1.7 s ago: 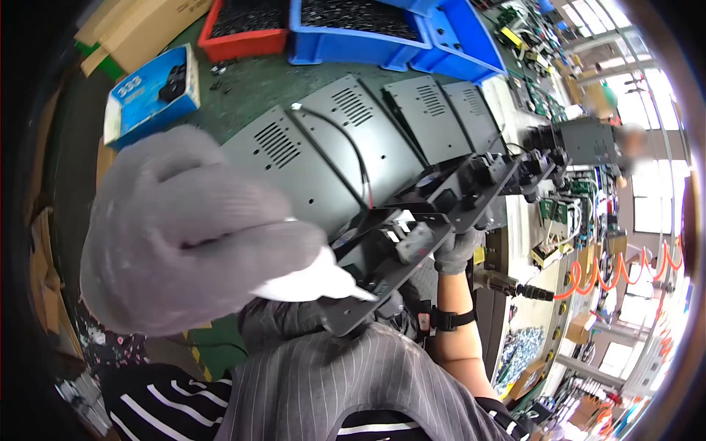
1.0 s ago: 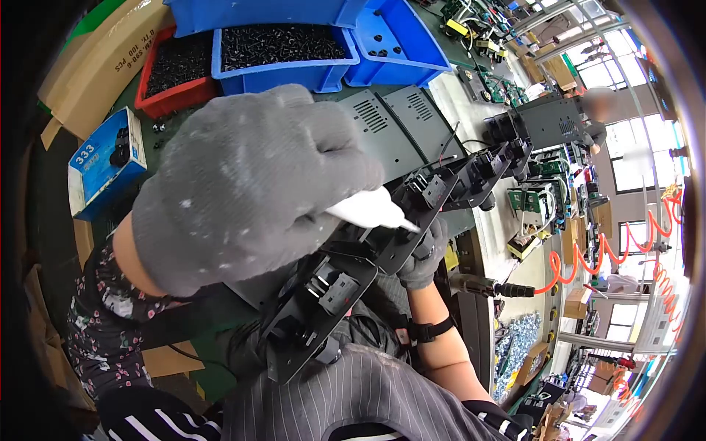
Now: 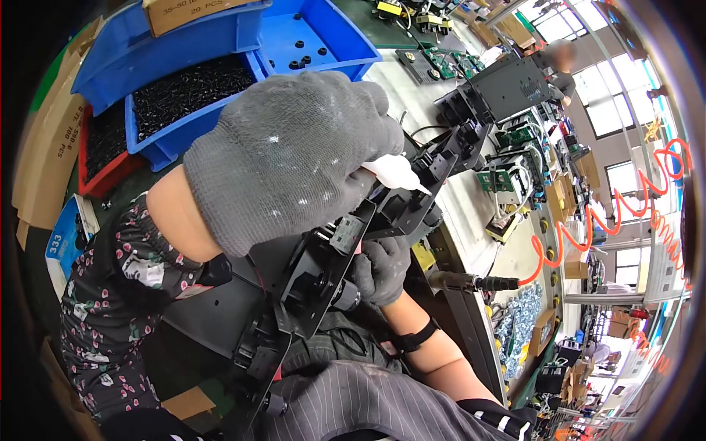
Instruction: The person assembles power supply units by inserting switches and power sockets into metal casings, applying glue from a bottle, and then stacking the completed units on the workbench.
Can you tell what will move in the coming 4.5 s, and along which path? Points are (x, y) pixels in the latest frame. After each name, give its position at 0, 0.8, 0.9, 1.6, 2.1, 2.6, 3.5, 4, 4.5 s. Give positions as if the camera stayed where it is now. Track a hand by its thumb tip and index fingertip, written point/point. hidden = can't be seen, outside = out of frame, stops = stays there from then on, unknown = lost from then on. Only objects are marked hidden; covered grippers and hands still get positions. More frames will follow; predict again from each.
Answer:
white glue bottle: (392, 172) (442, 112) (455, 116) (459, 122) (130, 86) (128, 187) stops
grey metal casing with switch and socket: (221, 331) (221, 331) (221, 331) (221, 331) (221, 331) (221, 331) (211, 350) (185, 365) (220, 376)
grey metal casing with switch and socket: (287, 265) (287, 265) (287, 265) (287, 265) (287, 265) (287, 265) (264, 289) (219, 345) (217, 290)
grey metal casing with switch and socket: (370, 209) (370, 209) (370, 209) (370, 209) (370, 209) (370, 209) (370, 209) (370, 209) (330, 182)
left hand: (357, 161)/(382, 145) (418, 104)/(433, 90) (429, 107)/(441, 97) (431, 108)/(436, 101) (136, 97)/(141, 73) (139, 197)/(124, 191) (246, 409)/(241, 374) (211, 383)/(189, 364) (219, 363)/(218, 331)
right hand: (359, 255)/(358, 248) (354, 260)/(358, 251) (355, 259)/(359, 250) (357, 260)/(359, 251) (358, 258)/(360, 251) (362, 257)/(361, 253) (362, 291)/(331, 266) outside/(239, 387) (421, 196)/(403, 145)

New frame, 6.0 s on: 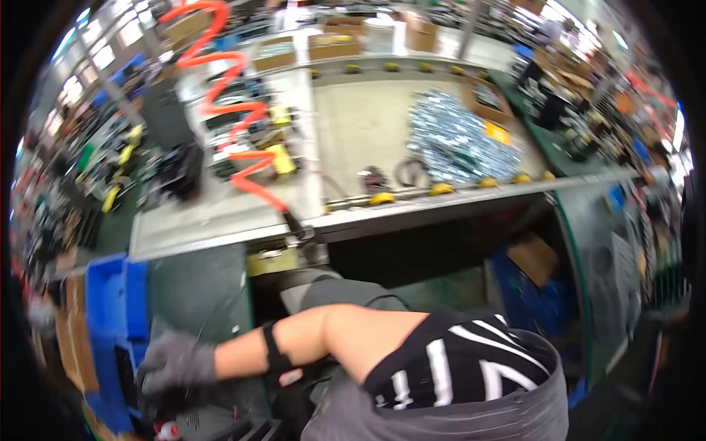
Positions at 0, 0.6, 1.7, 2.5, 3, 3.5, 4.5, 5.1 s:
grey metal casing with switch and socket: hidden hidden outside outside outside (438, 342) (600, 175) (603, 178)
grey metal casing with switch and socket: hidden hidden outside outside outside (457, 307) (592, 181) (595, 182)
grey metal casing with switch and socket: hidden hidden outside outside (291, 425) (468, 250) (581, 188) (585, 187)
grey metal casing with switch and socket: hidden hidden (199, 425) (201, 422) (210, 345) (497, 195) (565, 202) (571, 197)
left hand: (363, 392)/(370, 342) (415, 407)/(472, 355) outside outside/(239, 433) (219, 422)/(235, 375) (414, 355)/(377, 297) (281, 289)/(268, 260) (259, 280)/(236, 245)
right hand: (155, 390)/(153, 376) (167, 428)/(170, 419) (198, 402)/(204, 410) (209, 420)/(205, 419) (232, 357)/(217, 351) (505, 231)/(488, 223) (585, 203)/(579, 196) (591, 205)/(586, 206)

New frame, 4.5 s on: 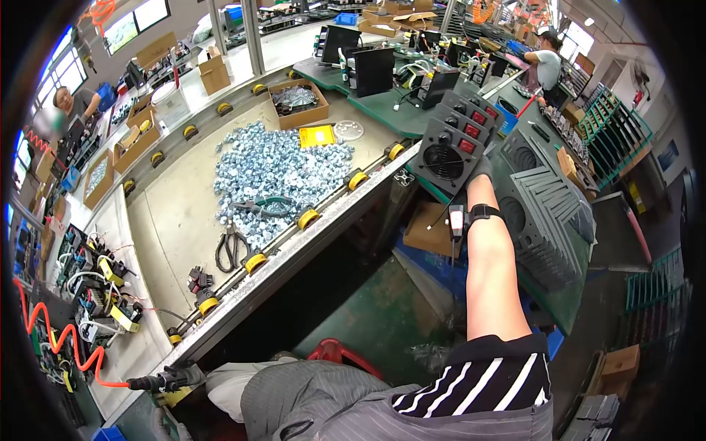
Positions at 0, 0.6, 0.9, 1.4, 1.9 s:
grey metal casing with switch and socket: (445, 161) (449, 150) stops
left hand: (180, 426)/(157, 410) (174, 416)/(141, 398) stops
right hand: (473, 146)/(461, 142) (481, 144)/(475, 147) (528, 155)/(526, 153) (520, 173)/(529, 171) (524, 171)/(534, 168)

